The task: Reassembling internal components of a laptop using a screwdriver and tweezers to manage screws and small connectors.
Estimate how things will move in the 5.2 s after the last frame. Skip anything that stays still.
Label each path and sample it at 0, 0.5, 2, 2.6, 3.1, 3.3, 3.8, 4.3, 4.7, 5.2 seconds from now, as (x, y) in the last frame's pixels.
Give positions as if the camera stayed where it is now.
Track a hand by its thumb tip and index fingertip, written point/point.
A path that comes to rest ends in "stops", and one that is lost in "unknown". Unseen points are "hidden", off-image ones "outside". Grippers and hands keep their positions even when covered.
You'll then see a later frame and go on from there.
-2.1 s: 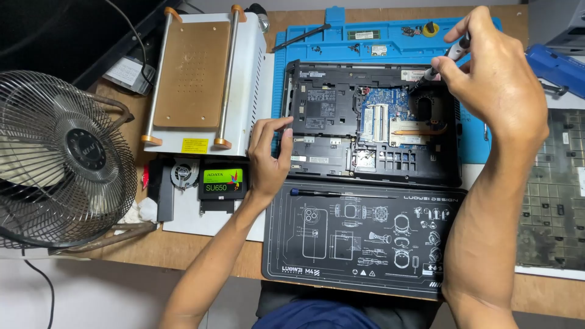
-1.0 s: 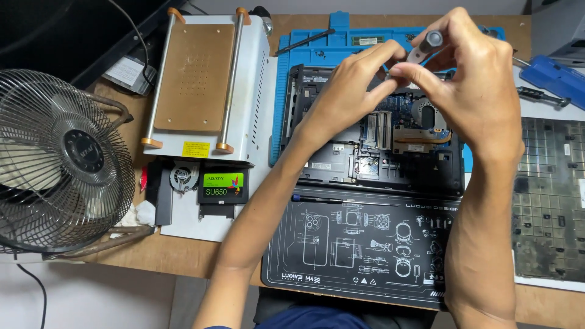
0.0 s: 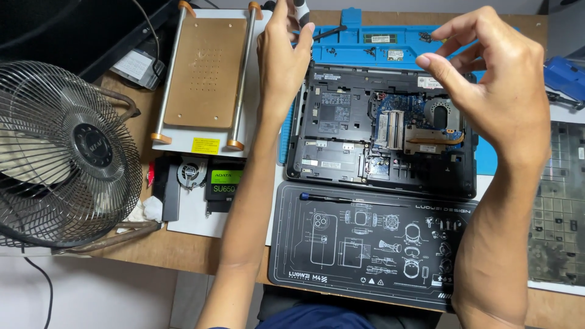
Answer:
black and grey screwdriver: (301, 11) (292, 19) (300, 18) (309, 20) (329, 13) (398, 38) (463, 59) (477, 61) (473, 63) (463, 74)
left hand: (310, 25)/(303, 11) (301, 26)/(299, 12) (313, 29)/(299, 15) (310, 35)/(311, 25) (336, 28)/(334, 19) (392, 58)/(401, 41) (417, 70)/(419, 51) (398, 56)/(402, 43) stops
right hand: (420, 56)/(443, 45) (425, 54)/(446, 44) (429, 55)/(447, 45) (431, 55)/(450, 45) (428, 57)/(450, 45) (418, 65)/(446, 29) (442, 61)/(476, 56) (465, 57)/(490, 55) (462, 61)/(491, 61) (452, 84)/(466, 71)

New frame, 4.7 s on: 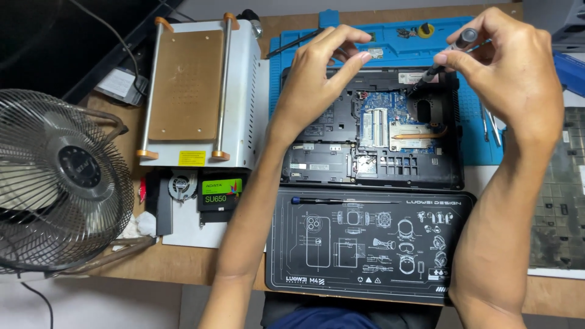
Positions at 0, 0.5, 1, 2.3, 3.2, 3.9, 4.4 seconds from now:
black and grey screwdriver: (447, 58) (439, 68) (434, 70) (450, 60) stops
right hand: (437, 56)/(464, 54) (429, 79)/(441, 66) (427, 82)/(437, 70) (436, 53)/(459, 47) (430, 52)/(442, 42) (441, 68)/(450, 42) (454, 65)/(455, 41)

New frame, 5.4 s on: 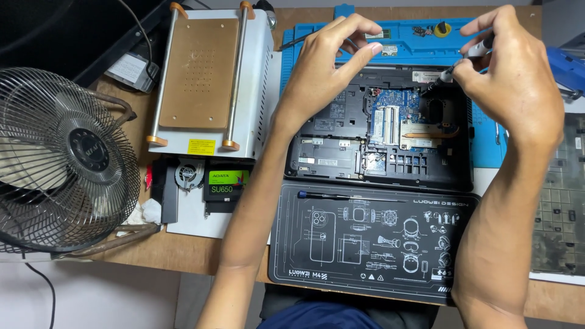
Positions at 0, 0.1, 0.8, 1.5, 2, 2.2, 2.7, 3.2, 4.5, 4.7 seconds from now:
right hand: (467, 64)/(473, 36) (448, 54)/(469, 33) (450, 47)/(468, 45) (464, 49)/(477, 28) (467, 42)/(481, 28) (464, 42)/(480, 33) (461, 42)/(483, 27) (465, 40)/(491, 24) (463, 48)/(476, 30) (460, 46)/(475, 26)

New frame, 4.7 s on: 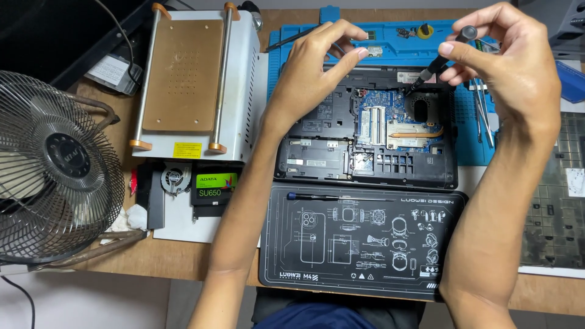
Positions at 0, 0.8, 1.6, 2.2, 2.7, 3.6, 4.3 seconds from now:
black and grey screwdriver: (444, 57) (444, 57) (445, 55) (447, 37) (432, 35) (448, 33) (463, 54)
left hand: (365, 52)/(367, 42) (364, 54)/(366, 44) (364, 55)/(368, 44) (358, 55)/(365, 47) (366, 79)/(369, 83) (355, 48)/(333, 70) (317, 46)/(313, 49)
right hand: (442, 47)/(456, 28) (444, 50)/(459, 26) (447, 46)/(454, 28) (458, 26)/(472, 0) (458, 19)/outside (476, 13)/outside (449, 62)/(460, 45)

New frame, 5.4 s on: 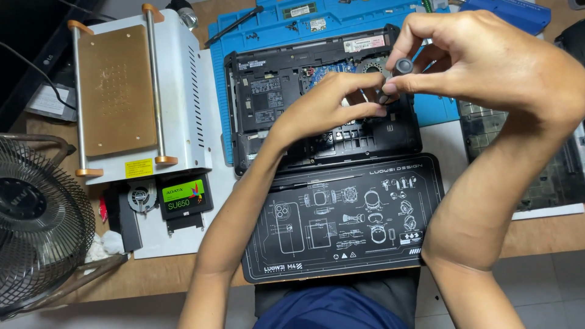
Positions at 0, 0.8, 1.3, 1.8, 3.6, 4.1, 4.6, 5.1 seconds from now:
black and grey screwdriver: (398, 75) (402, 81) (313, 19) (303, 26) hidden (413, 6) (389, 7) (215, 137)
left hand: (388, 113)/(381, 107) (390, 116)/(394, 108) (326, 39)/(337, 17) (317, 48)/(323, 18) (268, 61)/(252, 39) (262, 58)/(248, 36) (242, 42)/(235, 38) (207, 48)/(198, 46)
right hand: (393, 93)/(393, 73) (386, 101)/(387, 79) outside (362, 82)/(360, 38) unknown

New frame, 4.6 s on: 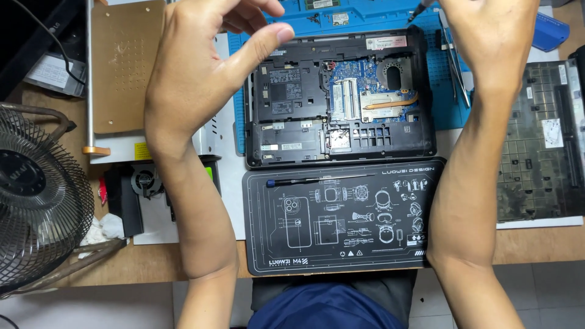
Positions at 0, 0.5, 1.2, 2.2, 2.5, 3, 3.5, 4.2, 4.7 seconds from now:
black and grey screwdriver: (421, 7) (245, 125) (233, 156) (232, 157) (235, 157) (237, 155) (233, 154) (237, 157) (237, 158)
left hand: (292, 27)/(283, 21) (256, 29)/(243, 26) (243, 155)/(264, 78) (235, 157)/(256, 88) (237, 157)/(262, 89) (239, 153)/(262, 91) (230, 153)/(251, 89) (239, 153)/(259, 86) (239, 153)/(259, 87)
right hand: (435, 2)/(444, 7) (245, 147)/(258, 130) (232, 169)/(249, 155) (228, 178)/(243, 158) (232, 178)/(247, 157) (243, 169)/(235, 160) (233, 174)/(223, 161) (234, 179)/(241, 156) (234, 178)/(244, 157)

